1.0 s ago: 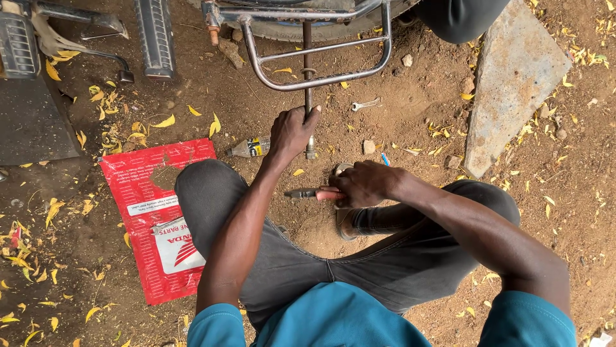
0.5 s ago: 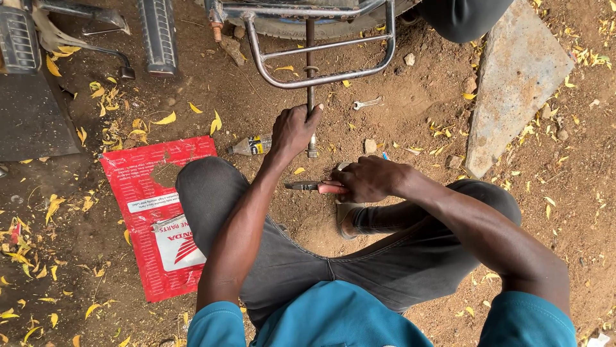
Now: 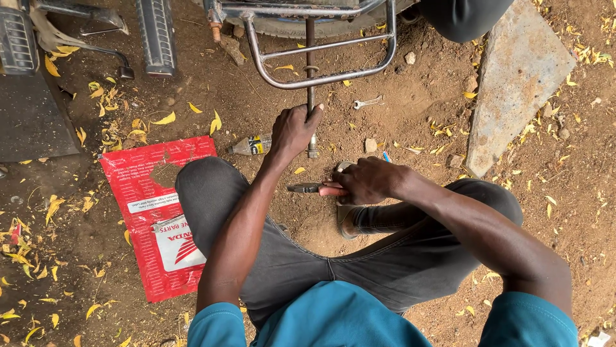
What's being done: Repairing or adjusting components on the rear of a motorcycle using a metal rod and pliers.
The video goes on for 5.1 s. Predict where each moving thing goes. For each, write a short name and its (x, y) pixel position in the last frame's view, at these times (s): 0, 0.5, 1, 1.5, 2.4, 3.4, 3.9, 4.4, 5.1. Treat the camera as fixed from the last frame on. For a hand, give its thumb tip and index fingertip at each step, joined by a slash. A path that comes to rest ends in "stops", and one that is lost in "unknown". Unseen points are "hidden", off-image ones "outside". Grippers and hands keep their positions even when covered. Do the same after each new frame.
red-handled pliers: (319, 189) (319, 189) (324, 185) (326, 185) (327, 183) (328, 181) (320, 188) (324, 169) (321, 178)
right hand: (336, 205)/(338, 184) (337, 203)/(341, 181) (335, 190)/(341, 177) (334, 188)/(345, 177) (333, 187)/(349, 175) (335, 186)/(350, 175) (335, 196)/(335, 181) (340, 192)/(336, 183) (344, 216)/(332, 203)

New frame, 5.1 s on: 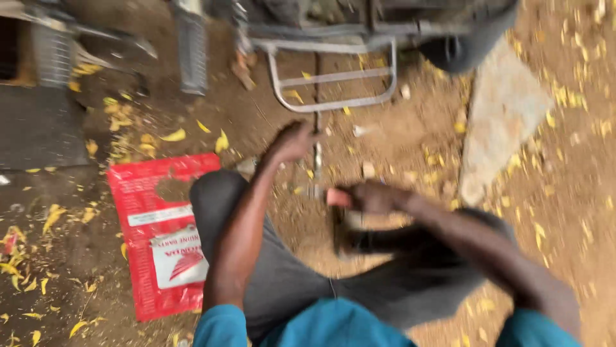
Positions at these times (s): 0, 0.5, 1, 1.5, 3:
red-handled pliers: (325, 195) (323, 224) (324, 221) (325, 219) (328, 217)
right hand: (346, 233)/(335, 219) (342, 241)/(335, 215) (337, 226)/(337, 213) (340, 227)/(335, 208) (339, 220)/(338, 205)

